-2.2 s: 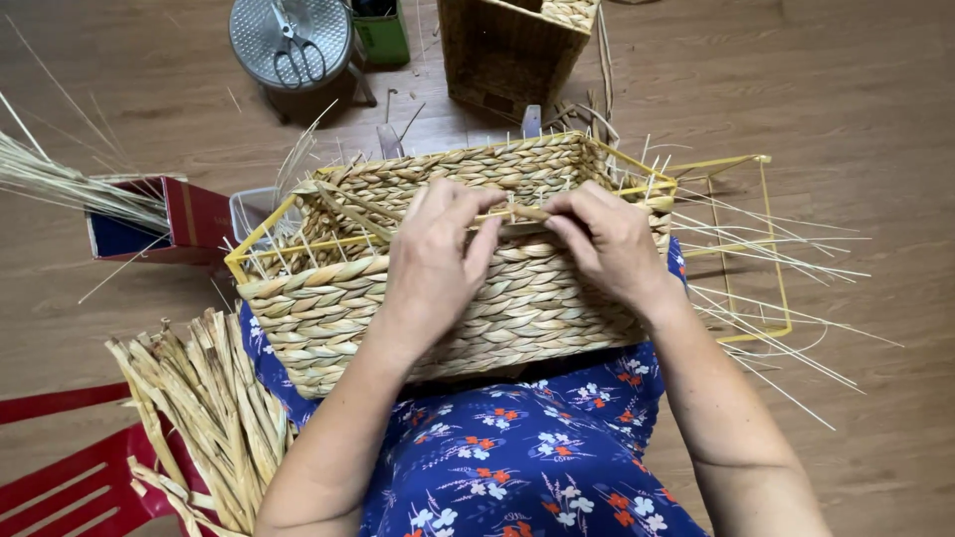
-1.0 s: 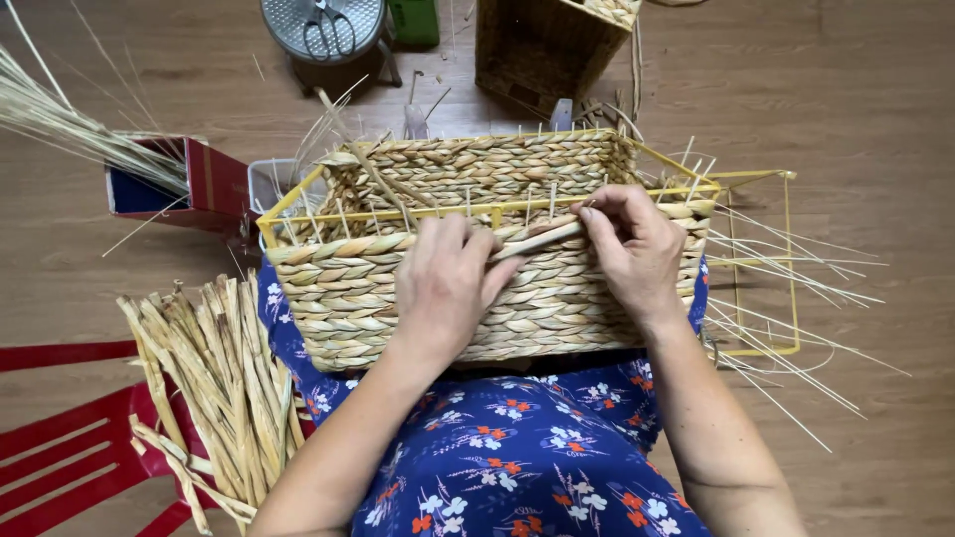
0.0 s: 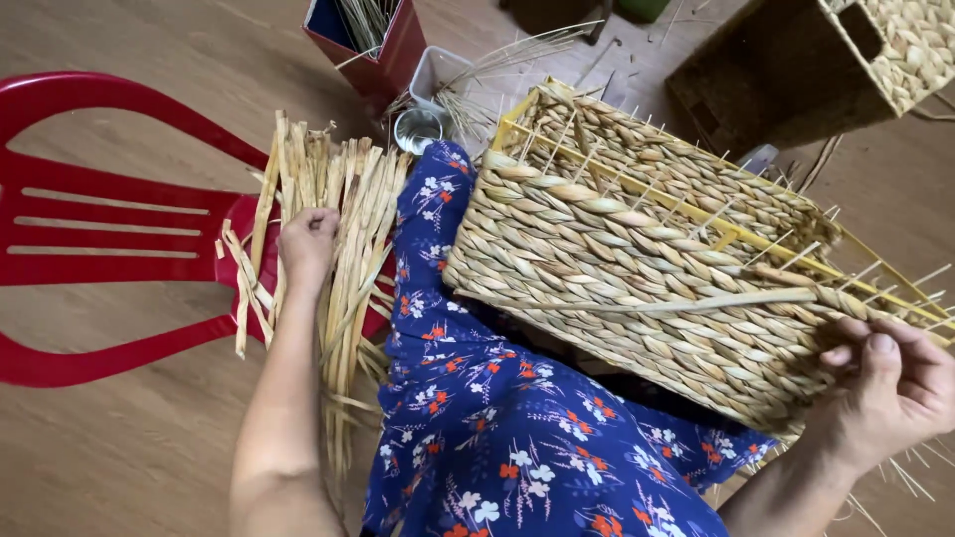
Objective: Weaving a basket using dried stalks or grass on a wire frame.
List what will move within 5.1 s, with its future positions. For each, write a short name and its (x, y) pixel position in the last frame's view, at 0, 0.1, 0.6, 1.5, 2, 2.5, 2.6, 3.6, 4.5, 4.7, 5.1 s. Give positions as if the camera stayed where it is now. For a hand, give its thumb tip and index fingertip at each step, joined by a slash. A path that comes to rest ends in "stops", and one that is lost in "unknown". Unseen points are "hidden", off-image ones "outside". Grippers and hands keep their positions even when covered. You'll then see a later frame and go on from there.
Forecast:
woven basket on yellow wire frame: (671, 268) (671, 266) (662, 264) (683, 268) (684, 269) (689, 270) (692, 271) (716, 270) (697, 268) stops
greenish-tan dried stalk: (679, 306) (679, 304) (676, 304) hidden hidden hidden hidden (696, 177) (648, 198) (652, 207) (659, 213)
long tan dried stalk: hidden hidden (296, 248) (555, 255) (571, 251) (573, 241) (577, 240) (564, 275) (691, 301) (740, 295) (758, 291)
left hand: (337, 216)/(334, 215) (347, 210)/(336, 209) (278, 155)/(282, 159) (818, 320)/(835, 304) (802, 297)/(806, 276) (802, 291)/(797, 279) (800, 292)/(795, 279) (825, 294)/(811, 268) (722, 255)/(721, 238) (758, 309)/(756, 272) (751, 304)/(772, 275)
right hand: (888, 335)/(890, 328) (883, 334)/(885, 326) (874, 333)/(876, 330) (818, 285)/(836, 279) (806, 322)/(827, 322) (811, 326)/(829, 322) (812, 319)/(831, 315) (797, 268)/(813, 261) (788, 274)/(796, 263) stops

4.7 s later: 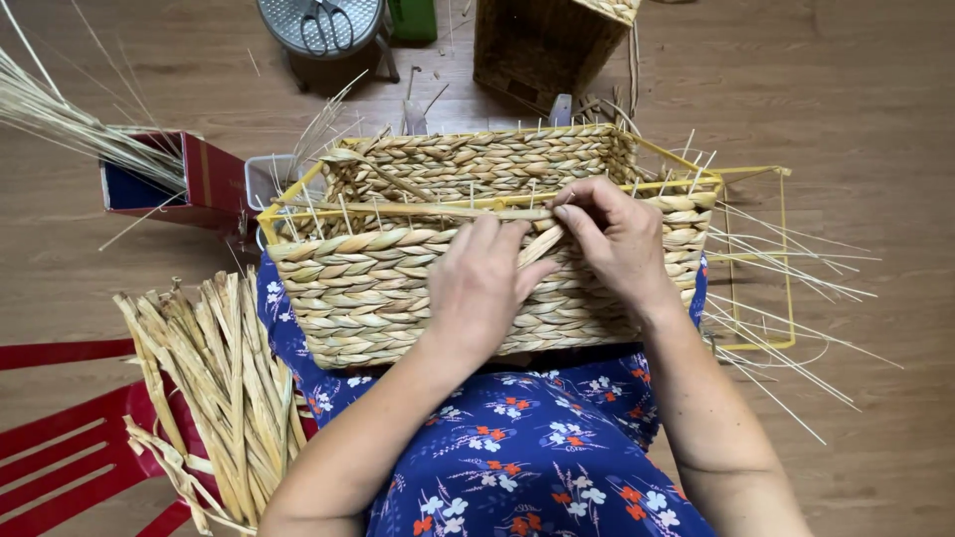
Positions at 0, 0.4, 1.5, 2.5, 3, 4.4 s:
greenish-tan dried stalk: (433, 212) (443, 213) hidden (413, 243) (511, 275) (447, 106)
long tan dried stalk: (534, 251) (547, 240) (261, 250) (262, 181) (281, 291) (356, 386)
left hand: (546, 258)/(525, 229) (543, 255)/(539, 225) (498, 229)/(476, 210) (536, 244)/(538, 227) (451, 266)/(423, 258) (504, 263)/(493, 244)
right hand: (566, 205)/(564, 197) (566, 208)/(565, 197) (531, 231)/(533, 210) (558, 207)/(553, 194) (547, 208)/(544, 200) (529, 223)/(527, 205)

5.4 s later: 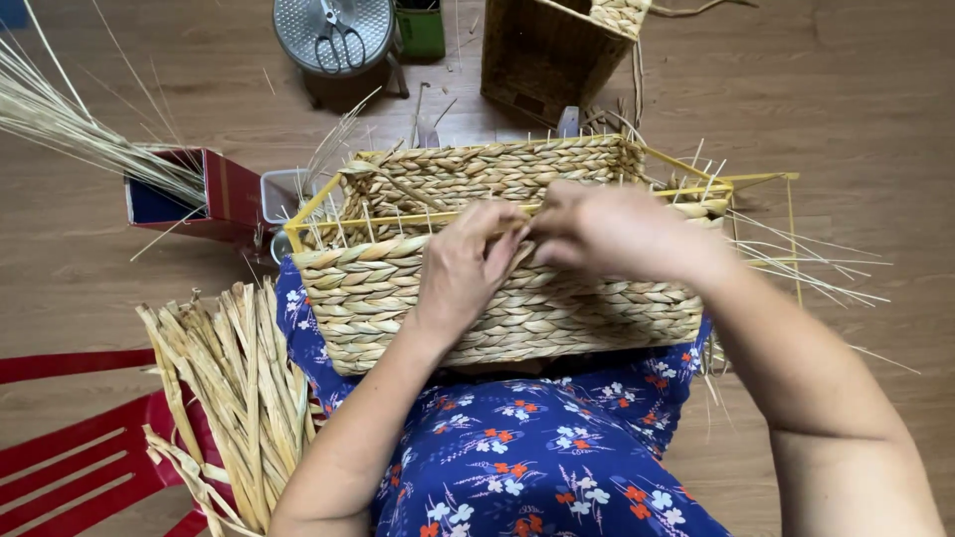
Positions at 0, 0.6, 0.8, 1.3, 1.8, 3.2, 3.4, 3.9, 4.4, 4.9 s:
greenish-tan dried stalk: (483, 197) (500, 236) (500, 242) hidden hidden (413, 253) (413, 251) (426, 258) (438, 265) (450, 272)
long tan dried stalk: (519, 257) (539, 230) (525, 242) (526, 245) (506, 260) (430, 384) (428, 375) (265, 340) (288, 120) (222, 281)
left hand: (521, 229)/(518, 216) (529, 234)/(521, 212) (523, 233)/(522, 216) (523, 235)/(519, 217) (493, 239)/(485, 223) (289, 256)/(296, 258) (395, 274)/(353, 249) (448, 258)/(456, 240) (477, 223)/(477, 200) (429, 251)/(419, 226)
right hand: (540, 258)/(533, 231) (530, 215)/(522, 220) (532, 209)/(509, 210) (533, 207)/(519, 209) (521, 202)/(507, 202) (534, 230)/(531, 221) (540, 224)/(532, 214) (502, 247)/(497, 220) (507, 219)/(505, 203) (493, 234)/(483, 221)

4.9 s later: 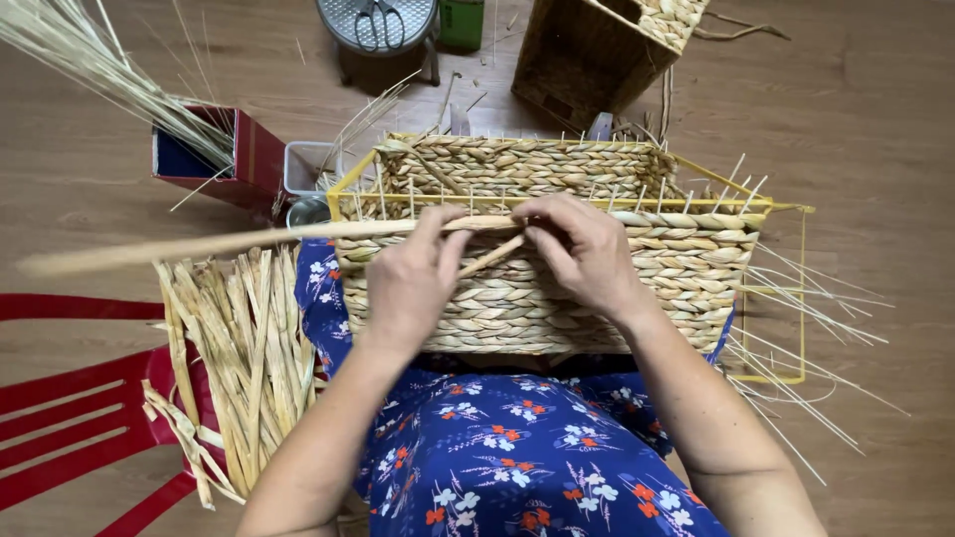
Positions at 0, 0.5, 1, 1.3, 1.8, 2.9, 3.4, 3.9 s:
woven basket on yellow wire frame: (537, 249) (537, 250) (521, 251) (530, 249) (517, 250) (496, 251) stops
greenish-tan dried stalk: (489, 258) (505, 243) (436, 148) (532, 140) (443, 233) (394, 226) stops
long tan dried stalk: (276, 236) (312, 230) (180, 208) (206, 208) (265, 290) stops
pale dried stalk: hidden hidden hidden hidden hidden (242, 267) (96, 180) hidden
left hand: (467, 237)/(460, 211) (476, 262)/(473, 243) (487, 221)/(472, 210) (504, 220)/(497, 209) (438, 238)/(429, 226) (268, 256)/(249, 259) (99, 199)/(112, 195) unknown
right hand: (534, 227)/(527, 213) (554, 204)/(549, 192) (501, 217)/(507, 204) (525, 212)/(520, 202) (542, 238)/(538, 235) (704, 372)/(698, 366) (677, 388)/(664, 366) (590, 283)/(580, 256)

